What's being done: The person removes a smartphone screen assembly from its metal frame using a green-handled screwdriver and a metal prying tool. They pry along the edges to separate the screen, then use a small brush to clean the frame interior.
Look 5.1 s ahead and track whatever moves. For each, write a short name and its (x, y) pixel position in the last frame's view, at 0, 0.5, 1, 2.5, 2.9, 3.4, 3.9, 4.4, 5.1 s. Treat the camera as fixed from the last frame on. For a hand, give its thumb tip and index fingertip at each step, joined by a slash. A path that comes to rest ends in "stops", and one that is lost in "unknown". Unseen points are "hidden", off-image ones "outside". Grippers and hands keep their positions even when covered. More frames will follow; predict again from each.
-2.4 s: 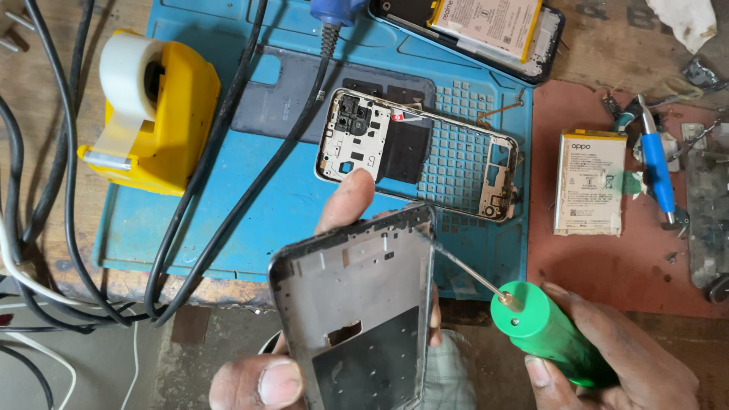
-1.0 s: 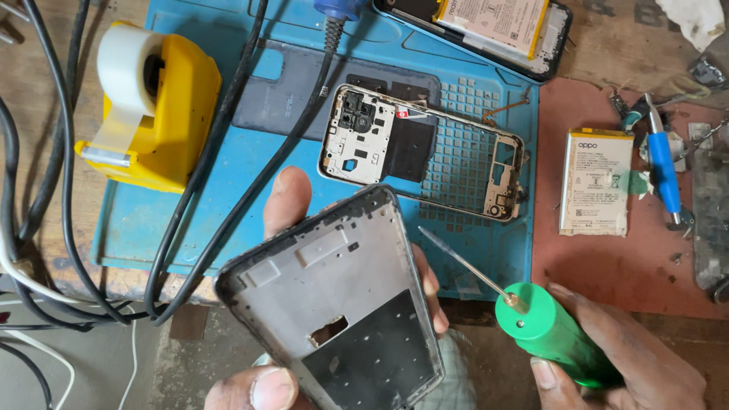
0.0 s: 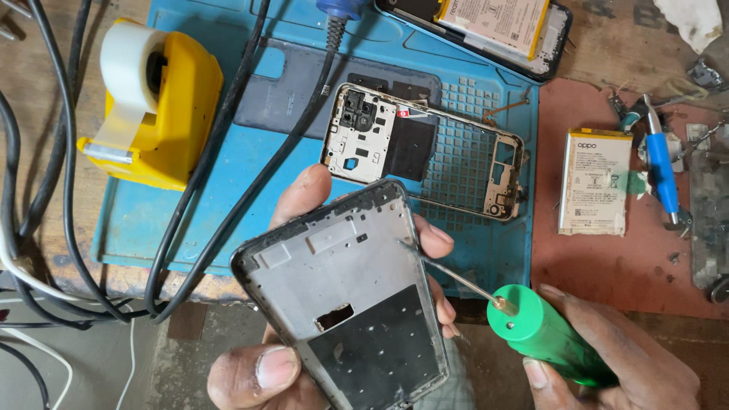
black and grey phone display frame: (351, 301) (354, 305) (366, 317) (356, 318) (342, 335) (407, 388) (397, 380) (423, 306) (408, 310)
green-handled rotary screwdriver tool: (547, 335) (547, 333) (555, 329) hidden (645, 33) stops
long metal tweezers: hidden hidden hidden hidden (640, 4) (673, 313) (593, 289) (613, 232) (585, 263)
left hand: (274, 342)/(324, 157) (282, 341)/(332, 166) (284, 359)/(376, 184) (287, 339)/(362, 163) (258, 313)/(362, 179) (327, 294)/(424, 261) (319, 297)/(435, 267) (337, 238)/(455, 191) (319, 235)/(448, 202)
right hand: (536, 351)/(558, 293) (537, 348)/(559, 292) (544, 343)/(561, 288) (587, 30)/(591, 19) (615, 65)/(638, 51) (593, 306)/(636, 299) (532, 293)/(534, 282) (594, 253)/(624, 214) (497, 261)/(485, 242)

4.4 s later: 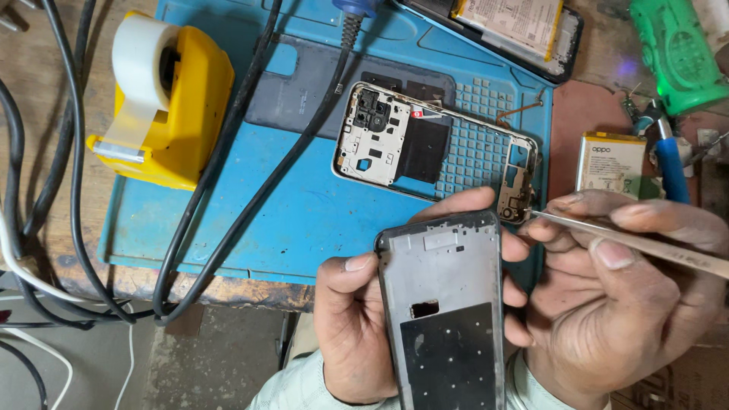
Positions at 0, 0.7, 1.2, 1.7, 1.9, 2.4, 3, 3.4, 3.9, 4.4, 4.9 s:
black and grey phone display frame: (444, 313) (430, 316) (437, 329) (430, 330) (422, 332) (416, 344) (417, 347) (411, 356) (425, 381) (274, 318) (286, 243)
long metal tweezers: (638, 243) (602, 272) (583, 292) (551, 291) (544, 313) (505, 350) (511, 352) (508, 389) (594, 347) (543, 363) (481, 371)
left hand: (357, 241)/(477, 196) (339, 237)/(470, 207) (365, 242)/(460, 231) (367, 255)/(432, 248) (372, 248)/(427, 253) (378, 258)/(438, 261) (377, 257)/(418, 272) (377, 264)/(432, 275) (397, 266)/(484, 269) (109, 297)/(304, 176) (96, 203)/(233, 113)
right hand: (618, 263)/(649, 225) (512, 267)/(498, 247) (500, 289)/(569, 246) (479, 289)/(518, 241) (465, 304)/(474, 256) (457, 336)/(456, 306) (471, 355)/(464, 309) (442, 344)/(448, 326) (515, 323)/(545, 296) (476, 317)/(506, 317) (434, 340)/(449, 325)

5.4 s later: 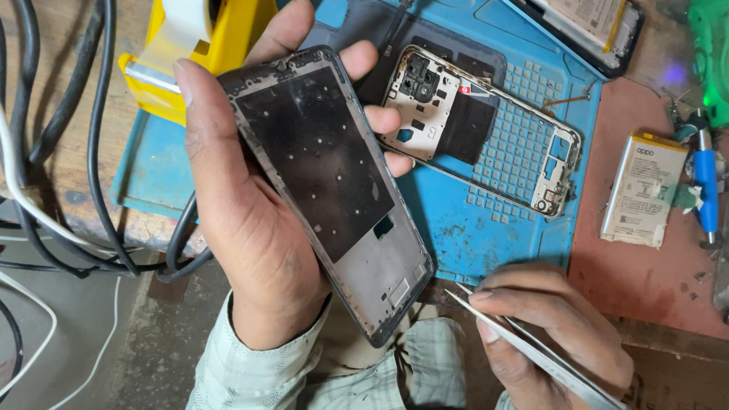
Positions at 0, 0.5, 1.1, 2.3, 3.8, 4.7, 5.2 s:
black and grey phone display frame: (333, 188) (334, 191) (333, 191) (339, 185) (343, 184) stops
long metal tweezers: (541, 355) (590, 246) (577, 321) (566, 287) (578, 300) (581, 319) (584, 324)
left hand: (171, 103)/(300, 49) (173, 99)/(304, 44) (176, 82)/(309, 33) (191, 72)/(318, 45) (195, 80)/(320, 60) (208, 93)/(327, 69) (206, 82)/(329, 63)
right hand: (487, 318)/(491, 296) (489, 286)/(537, 228) (479, 296)/(501, 286) (469, 271)/(494, 255) (472, 277)/(500, 264) (472, 288)/(503, 283) (471, 288)/(504, 282)

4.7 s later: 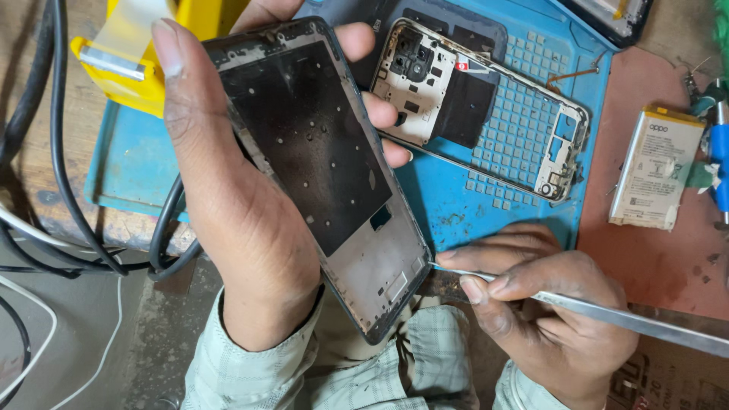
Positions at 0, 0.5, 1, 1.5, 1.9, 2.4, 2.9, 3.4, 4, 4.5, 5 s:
long metal tweezers: (587, 309) (590, 315) (589, 283) (586, 278) (586, 261) (587, 267) (585, 261) (587, 277) (582, 274) (571, 263) (581, 287)
left hand: (145, 71)/(295, 38) (141, 56)/(297, 31) (137, 60)/(298, 28) (146, 66)/(298, 32) (144, 65)/(298, 36) (141, 69)/(298, 38) (129, 74)/(291, 42) (151, 56)/(303, 28) (163, 44)/(311, 22) (168, 44)/(311, 38) (167, 45)/(315, 38)
right hand: (469, 277)/(503, 271) (468, 278)/(503, 271) (487, 263)/(549, 241) (480, 270)/(546, 243) (485, 270)/(518, 238) (470, 270)/(486, 249) (468, 270)/(476, 251) (470, 271)/(494, 247) (459, 274)/(486, 245) (449, 268)/(477, 241) (467, 255)/(497, 231)

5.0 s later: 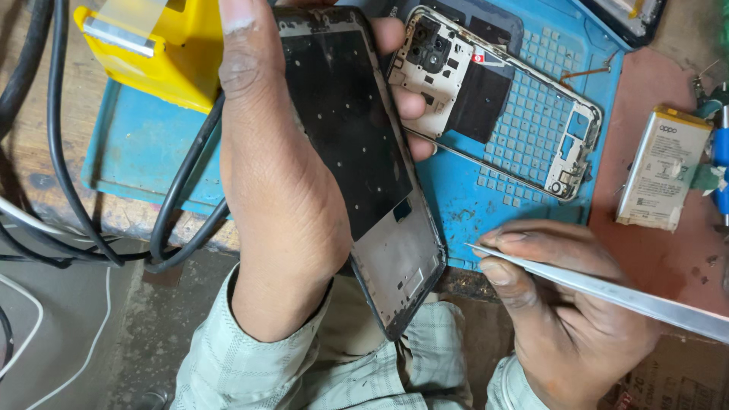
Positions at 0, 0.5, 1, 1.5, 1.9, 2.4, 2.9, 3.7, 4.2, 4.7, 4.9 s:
black and grey phone display frame: (360, 169) (357, 164) (347, 208) (347, 189) (372, 161) (376, 171) (372, 161) (370, 169) (373, 161) stops
long metal tweezers: (604, 290) (636, 275) (619, 266) (623, 258) (623, 247) (623, 266) (631, 224) (630, 238) (635, 216) (634, 220) (632, 235)
left hand: (208, 18)/(350, 22) (189, 84)/(320, 24) (173, 193)/(271, 70) (163, 123)/(303, 38) (217, 59)/(357, 11) (220, 48)/outside (222, 46)/outside (219, 45)/(358, 8) (220, 41)/(367, 7) stops
right hand: (485, 254)/(518, 231) (549, 249)/(589, 218) (511, 256)/(571, 238) (502, 249)/(565, 234) (501, 249)/(564, 231) (494, 232)/(565, 210) (500, 230)/(565, 215) (495, 218)/(566, 200) (495, 220)/(565, 201) (498, 218)/(568, 199) (495, 222)/(567, 205)

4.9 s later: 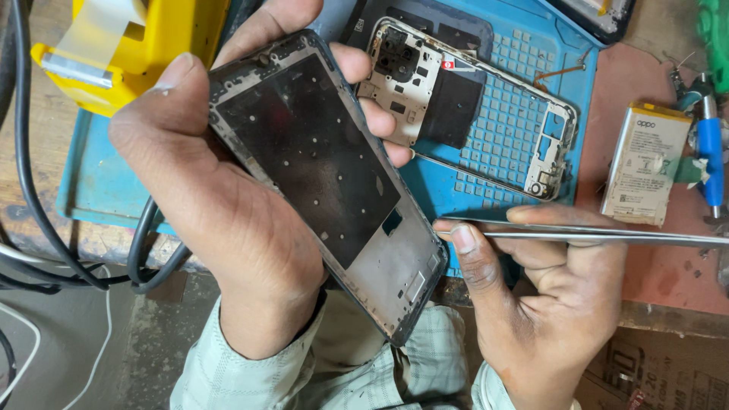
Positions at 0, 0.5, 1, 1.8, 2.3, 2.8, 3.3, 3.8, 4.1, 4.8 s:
black and grey phone display frame: (328, 182) (326, 182) (329, 182) (331, 181) (344, 196) (340, 205) (357, 222) (358, 222) (354, 220) (361, 227)
long metal tweezers: (592, 235) (588, 223) (589, 251) (596, 240) (593, 227) (577, 210) (575, 221) (565, 231) (565, 250) (567, 273)
left hand: (162, 77)/(301, 38) (162, 76)/(300, 47) (167, 82)/(301, 50) (164, 80)/(301, 37) (191, 56)/(336, 23) (197, 61)/(338, 18) (255, 72)/(390, 48) (262, 69)/(392, 45) (252, 67)/(389, 48) (264, 68)/(395, 51)
right hand: (462, 229)/(529, 208) (468, 232)/(531, 212) (477, 247)/(537, 228) (463, 239)/(521, 227) (461, 235)/(521, 217) (451, 223)/(510, 202) (448, 215)/(513, 195) (447, 224)/(517, 206) (449, 230)/(513, 219) (447, 243)/(512, 231)

